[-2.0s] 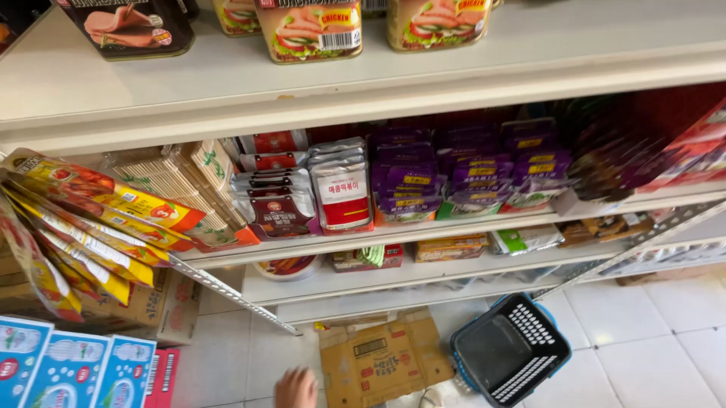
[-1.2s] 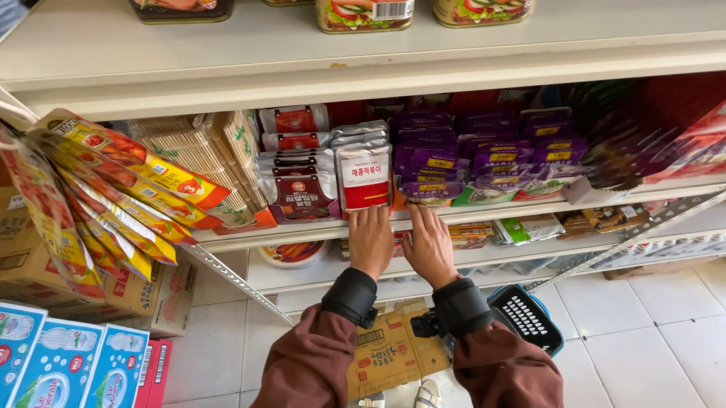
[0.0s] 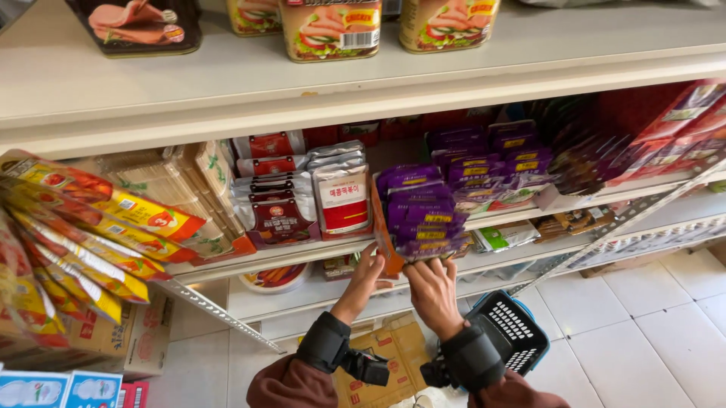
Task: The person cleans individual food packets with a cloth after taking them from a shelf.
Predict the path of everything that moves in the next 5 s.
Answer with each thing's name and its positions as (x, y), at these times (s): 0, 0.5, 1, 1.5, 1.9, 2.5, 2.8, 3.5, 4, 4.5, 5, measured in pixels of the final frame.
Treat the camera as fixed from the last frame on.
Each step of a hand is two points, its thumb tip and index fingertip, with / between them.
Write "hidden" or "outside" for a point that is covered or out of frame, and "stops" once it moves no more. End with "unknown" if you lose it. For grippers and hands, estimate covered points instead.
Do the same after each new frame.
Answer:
orange cardboard display box: (411, 232) (421, 255) (408, 288) (389, 279) (536, 246) outside (716, 17) (668, 4) (656, 29) stops
bunch of purple soup base packets: (420, 210) (431, 242) (414, 281) (389, 274) (558, 237) outside outside outside (671, 27) stops
left hand: (384, 257)/(376, 237) (400, 280)/(382, 243) (375, 322)/(368, 271) (356, 316)/(353, 278) (506, 278)/(451, 194) outside outside (682, 12)/(622, 16) (638, 48)/(590, 12) (474, 221)/(465, 211) (459, 233)/(458, 213)
right hand: (413, 273)/(407, 270) (427, 320)/(415, 308) (433, 360)/(426, 342) (443, 343)/(455, 282) (540, 298)/(553, 262) (718, 135)/(725, 103) (704, 57)/outside (675, 33)/(689, 7) (689, 46)/outside (527, 234)/(519, 219) (479, 242)/(475, 210)

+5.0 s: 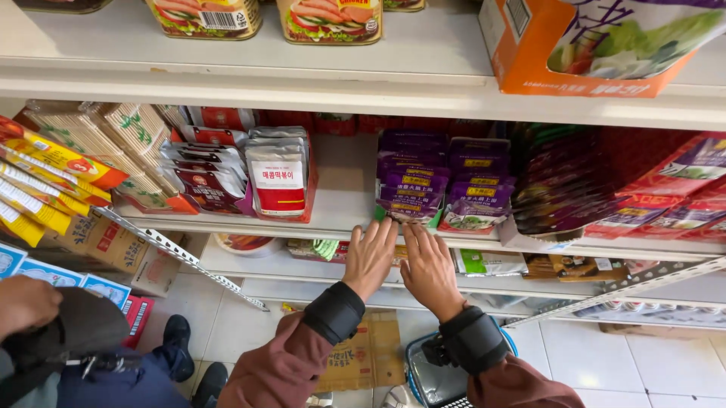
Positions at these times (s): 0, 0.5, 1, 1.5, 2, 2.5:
orange cardboard display box: (579, 51) (579, 51) (579, 51) (579, 51) (579, 51) outside
green cardboard display box: (408, 195) (411, 195) (408, 221) (395, 272) (386, 271) (371, 252)
bunch of purple soup base packets: (624, 28) (624, 28) (624, 28) (624, 28) (624, 28) outside
bunch of purple soup base packets: (411, 172) (413, 171) (409, 201) (392, 253) (380, 257) (356, 243)
left hand: (390, 245)/(393, 223) (391, 237)/(396, 229) (381, 246)/(360, 227) (366, 285)/(361, 247) (345, 294)/(340, 242) (328, 286)/(332, 234)
right hand: (402, 260)/(405, 224) (408, 235)/(407, 228) (409, 265)/(401, 254) (415, 328)/(398, 310) (513, 227)/(524, 205) (596, 69)/(616, 26)

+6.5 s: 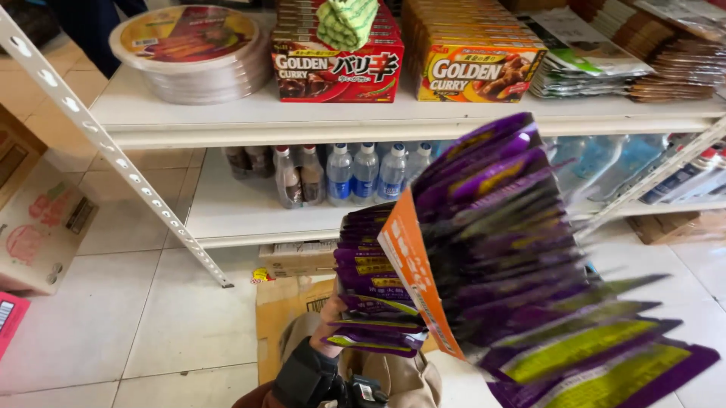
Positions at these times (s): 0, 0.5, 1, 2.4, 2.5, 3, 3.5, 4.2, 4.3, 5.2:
orange cardboard display box: hidden hidden hidden (524, 347) (526, 348) (507, 324) (508, 330) stops
green cardboard display box: (380, 289) (380, 279) (368, 262) (469, 312) (474, 312) (456, 313) (442, 319) (517, 328) (524, 332) (545, 322)
bunch of purple soup base packets: hidden hidden hidden (570, 365) (574, 368) (536, 324) (594, 295) stops
bunch of purple soup base packets: (374, 278) (379, 267) (370, 248) (486, 302) (492, 302) (475, 303) (457, 296) (554, 329) (564, 334) (591, 337)
left hand: (350, 302)/(357, 265) (353, 292)/(365, 267) (360, 297)/(364, 284) (447, 317)/(439, 280) (453, 317)/(444, 280) (441, 310)/(435, 281) (410, 308)/(413, 300) (532, 325)/(496, 286) (539, 335)/(502, 289) (565, 344)/(553, 295)

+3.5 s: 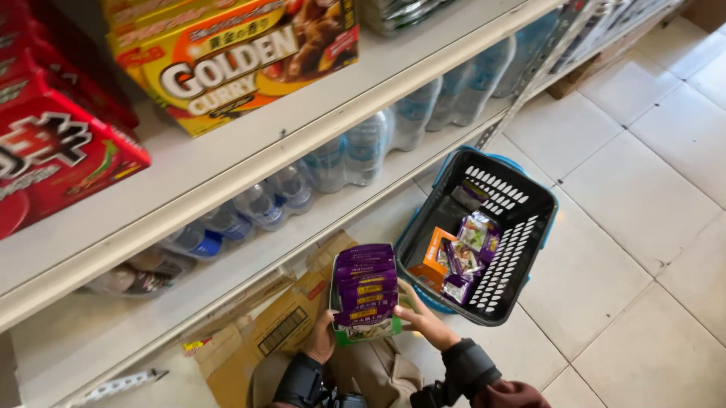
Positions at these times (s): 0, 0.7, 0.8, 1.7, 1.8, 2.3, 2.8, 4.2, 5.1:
orange cardboard display box: (438, 258) (438, 258) (438, 258) (438, 258) (438, 258) (438, 258) (438, 258) (461, 364) (476, 357)
green cardboard display box: (366, 304) (433, 274) (440, 271) (451, 254) (445, 254) (380, 249) (348, 266) (324, 313) (319, 312)
black shopping basket with blue handles: (479, 236) (479, 236) (479, 236) (479, 236) (479, 236) (493, 242) (480, 238) (519, 357) (519, 357)
bunch of purple soup base packets: (366, 286) (472, 280) (483, 276) (510, 269) (506, 270) hidden hidden hidden hidden
left hand: (330, 308)/(335, 287) (450, 287)/(405, 247) (460, 291)/(413, 245) (487, 290)/(462, 237) (482, 297)/(458, 234) (371, 271)/(354, 240) (323, 311)/(303, 277) (312, 345)/(293, 327) (311, 325)/(292, 315)
right hand: (395, 311)/(399, 279) (479, 293)/(436, 283) (481, 293)/(441, 285) (473, 287)/(433, 286) (472, 285)/(431, 284) (435, 303)/(443, 284) (458, 304)/(465, 301) (461, 354)/(460, 343) (486, 362)/(479, 345)

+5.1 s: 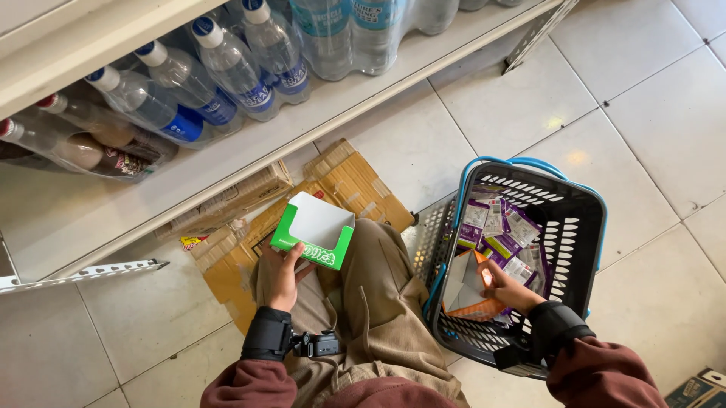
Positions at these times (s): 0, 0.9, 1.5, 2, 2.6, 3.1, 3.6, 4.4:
orange cardboard display box: (472, 287) (467, 302) (476, 315) (464, 321) (461, 327) (493, 306) (497, 293) (340, 291)
green cardboard display box: (313, 231) (359, 216) (492, 137) stops
left hand: (300, 245)/(282, 232) (322, 264)/(309, 247) (452, 328)/(462, 311) (442, 313)/(443, 310) (445, 314)/(444, 314) (444, 312)/(442, 311) (457, 285)/(455, 274) (321, 361)/(274, 257)
right hand: (482, 293)/(477, 276) (474, 302)/(482, 286) (488, 309)/(491, 293) (487, 320)/(486, 311) (470, 300)/(468, 292) (518, 303)/(516, 291) (551, 275)/(538, 265) (336, 398)/(324, 386)

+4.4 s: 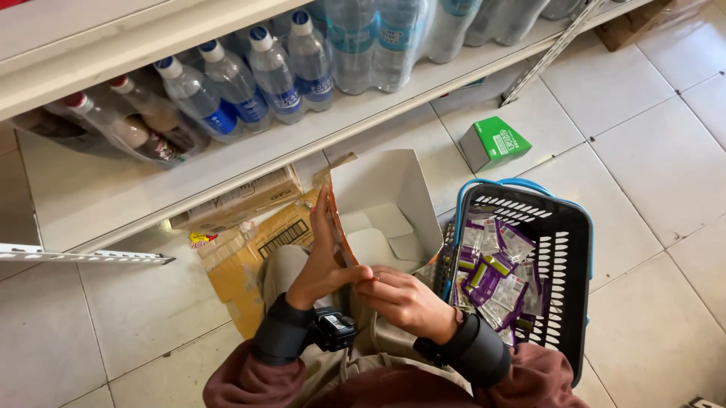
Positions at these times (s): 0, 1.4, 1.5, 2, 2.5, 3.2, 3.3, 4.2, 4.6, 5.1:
orange cardboard display box: (383, 215) (305, 206) (299, 203) (331, 204) (366, 191) (375, 189) (377, 190) (384, 168) (392, 162) (398, 165)
green cardboard display box: (493, 144) (493, 144) (493, 144) (493, 144) (493, 144) (490, 148) (491, 144) (451, 162) (455, 171) (447, 168)
left hand: (367, 268)/(325, 189) (283, 246)/(259, 201) (279, 237)/(257, 199) (311, 208)/(302, 183) (347, 188)/(340, 173) (356, 187)/(345, 180) (356, 190)/(345, 181) (359, 175)/(355, 174) (367, 170)/(363, 168) (379, 197)/(370, 181)
right hand: (376, 308)/(366, 294) (329, 269)/(307, 240) (330, 269)/(314, 245) (425, 215)/(435, 204) (459, 211)/(466, 209) (467, 138)/(488, 130) (470, 128)/(499, 114) (451, 192)/(450, 186) (453, 191)/(455, 195) (462, 189)/(461, 180)

